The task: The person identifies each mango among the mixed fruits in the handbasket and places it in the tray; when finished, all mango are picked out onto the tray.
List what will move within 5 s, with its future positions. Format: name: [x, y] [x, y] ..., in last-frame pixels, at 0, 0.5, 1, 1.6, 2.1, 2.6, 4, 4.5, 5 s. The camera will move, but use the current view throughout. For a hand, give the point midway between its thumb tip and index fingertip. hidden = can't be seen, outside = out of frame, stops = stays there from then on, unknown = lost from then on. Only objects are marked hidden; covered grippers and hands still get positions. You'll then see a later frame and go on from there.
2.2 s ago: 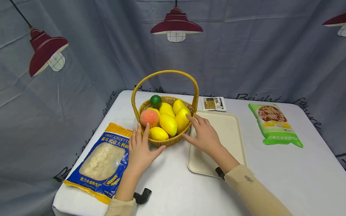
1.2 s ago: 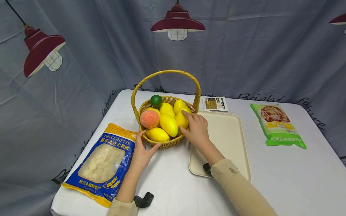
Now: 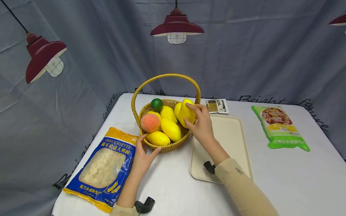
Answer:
yellow mango: [187, 113] [216, 107] [203, 123] stops
right hand: [189, 113] [222, 104] [210, 114] [209, 115] [210, 114] [215, 112] [169, 128] [169, 129] [170, 125]

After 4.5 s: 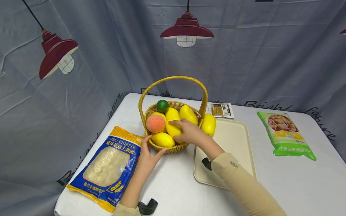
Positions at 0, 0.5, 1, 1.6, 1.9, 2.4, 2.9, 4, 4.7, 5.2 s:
yellow mango: [174, 130] [176, 128] [187, 123] [207, 119] [214, 121] [224, 124] [224, 125] stops
right hand: [175, 131] [176, 127] [189, 121] [214, 116] [223, 117] [235, 120] [234, 122] [233, 127] [235, 123] [208, 117]

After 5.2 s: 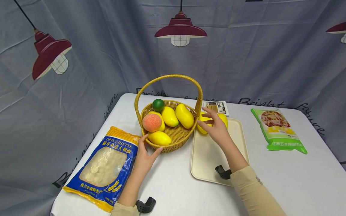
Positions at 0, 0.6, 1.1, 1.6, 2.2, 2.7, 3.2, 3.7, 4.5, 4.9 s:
yellow mango: [160, 139] [160, 139] [159, 138] [159, 138] [163, 134] [176, 125] [209, 121] [240, 121] [236, 126] [234, 127]
right hand: [203, 115] [169, 132] [161, 137] [160, 138] [167, 134] [182, 124] [217, 119] [249, 119] [245, 124] [243, 126]

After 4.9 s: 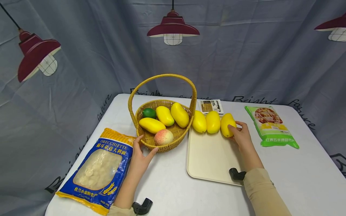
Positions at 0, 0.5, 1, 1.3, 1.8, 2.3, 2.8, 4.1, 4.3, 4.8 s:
yellow mango: [152, 125] [152, 125] [152, 125] [152, 125] [152, 125] [152, 125] [152, 125] [152, 125] [145, 121] [147, 121]
right hand: [237, 123] [236, 122] [236, 122] [236, 123] [235, 126] [236, 125] [224, 114] [156, 123] stops

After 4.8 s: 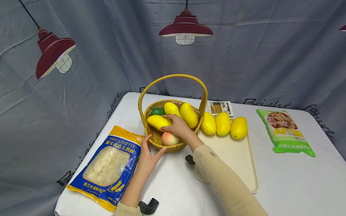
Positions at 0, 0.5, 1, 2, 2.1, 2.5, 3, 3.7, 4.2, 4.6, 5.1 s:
yellow mango: [159, 122] [169, 116] [209, 128] [214, 145] [211, 146] [206, 147] stops
yellow mango: [172, 110] [172, 110] [172, 110] [172, 110] [172, 110] [172, 110] [172, 110] [163, 116] [163, 116] [165, 114] [184, 115]
right hand: [164, 122] [175, 117] [214, 131] [217, 145] [214, 146] [209, 149] [209, 130] [169, 114] [168, 115] [171, 113] [189, 114]

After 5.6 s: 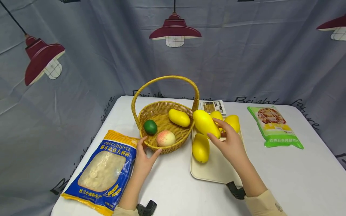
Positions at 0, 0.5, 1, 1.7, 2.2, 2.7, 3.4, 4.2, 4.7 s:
yellow mango: [207, 124] [225, 143] [225, 150] [220, 148] [219, 148] [219, 148] [227, 143] stops
right hand: [214, 127] [232, 144] [233, 150] [229, 149] [227, 147] [227, 146] [229, 134] [184, 115] [183, 116]

